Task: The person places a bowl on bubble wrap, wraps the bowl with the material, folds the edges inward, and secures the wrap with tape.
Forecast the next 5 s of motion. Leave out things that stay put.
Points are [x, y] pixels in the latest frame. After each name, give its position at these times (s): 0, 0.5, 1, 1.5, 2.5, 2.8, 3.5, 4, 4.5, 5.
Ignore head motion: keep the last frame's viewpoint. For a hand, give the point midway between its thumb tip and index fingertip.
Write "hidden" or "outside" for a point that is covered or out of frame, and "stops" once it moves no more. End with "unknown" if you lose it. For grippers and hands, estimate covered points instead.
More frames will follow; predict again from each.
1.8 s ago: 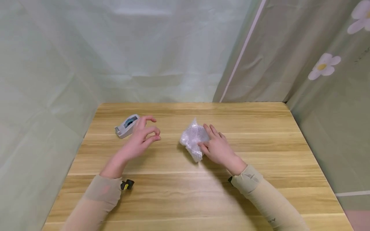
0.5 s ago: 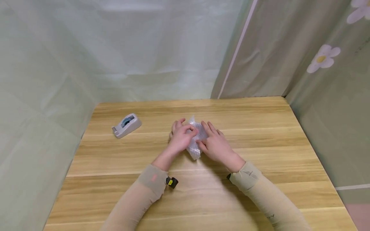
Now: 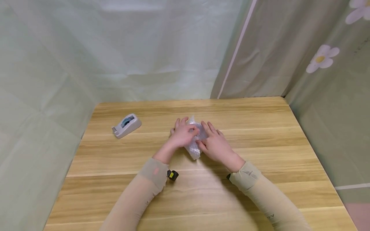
right hand: [194, 144] [193, 145] [192, 144] [193, 144] [192, 143] [193, 142] [194, 136] stops

